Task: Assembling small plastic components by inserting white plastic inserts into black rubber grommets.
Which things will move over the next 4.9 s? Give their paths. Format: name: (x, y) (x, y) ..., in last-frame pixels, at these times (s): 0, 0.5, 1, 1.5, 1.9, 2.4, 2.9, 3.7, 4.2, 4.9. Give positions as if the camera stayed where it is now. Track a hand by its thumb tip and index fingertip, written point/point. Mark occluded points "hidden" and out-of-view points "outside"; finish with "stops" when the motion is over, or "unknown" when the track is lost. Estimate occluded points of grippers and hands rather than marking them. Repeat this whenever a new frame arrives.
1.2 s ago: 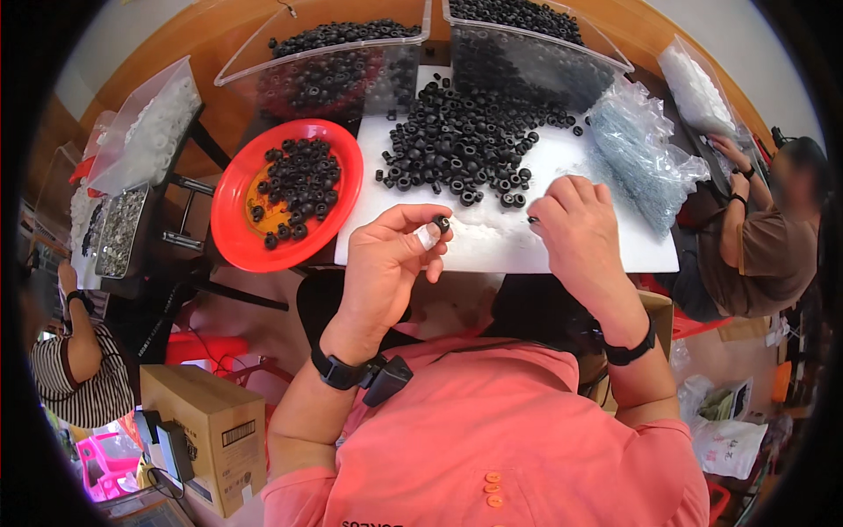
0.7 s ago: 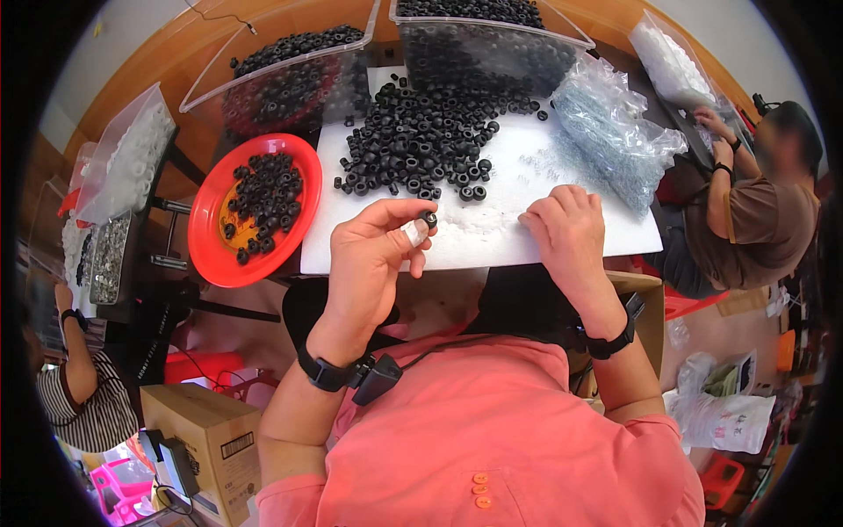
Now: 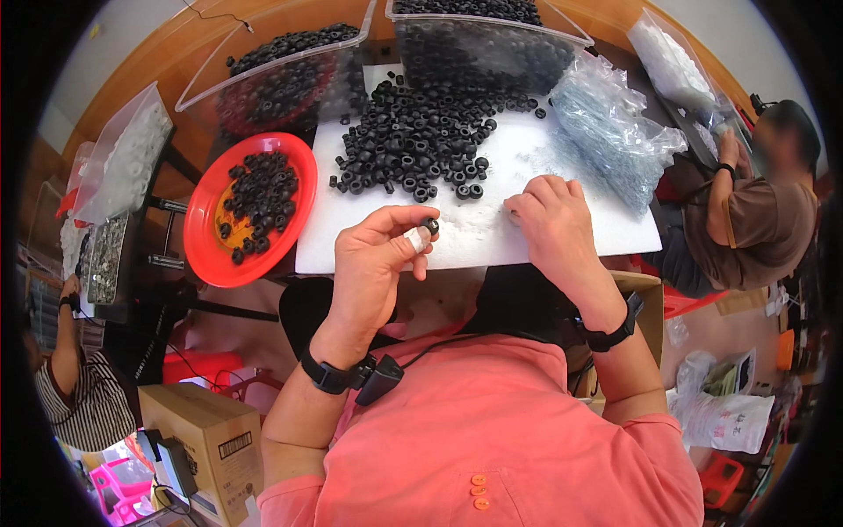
black rubber grommet: (431, 225) (431, 228) (435, 228) (432, 231) (437, 232) (435, 232) (442, 236) (444, 258) hidden hidden
small translucent insert: (512, 213) (512, 211) (446, 215) (437, 224) (444, 226) hidden hidden hidden hidden hidden
left hand: (424, 230)/(432, 213) (422, 233)/(435, 213) (430, 231)/(440, 218) (430, 232)/(437, 221) (433, 233)/(438, 224) (429, 231)/(435, 224) (433, 233)/(441, 225) (436, 259)/(444, 261) (268, 205)/(259, 184) (451, 197)/(461, 184)
right hand: (517, 217)/(520, 210) (522, 215)/(520, 208) (455, 218)/(463, 210) (443, 229)/(453, 222) (461, 233)/(455, 220) (455, 234)/(454, 225) (444, 252)/(455, 238) (437, 271)/(458, 270) (534, 180)/(533, 175) (518, 194)/(519, 191)

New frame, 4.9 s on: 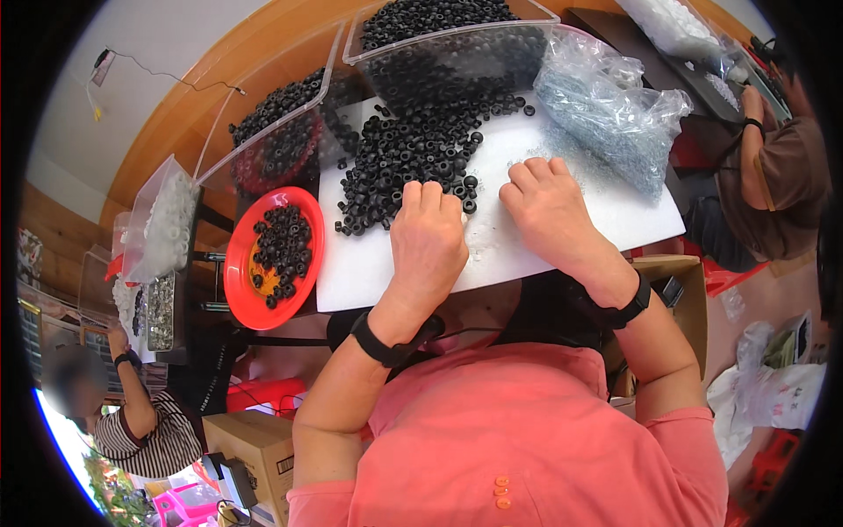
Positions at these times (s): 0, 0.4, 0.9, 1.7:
black rubber grommet: hidden (445, 250) (443, 262) (413, 264)
small translucent insert: hidden (492, 224) (446, 258) hidden
left hand: (449, 220)/(455, 206) (438, 254)/(445, 242) (436, 264)/(443, 249) (407, 265)/(411, 252)
right hand: (516, 203)/(517, 199) (503, 227)/(500, 219) (459, 258)/(453, 252) (439, 259)/(419, 243)

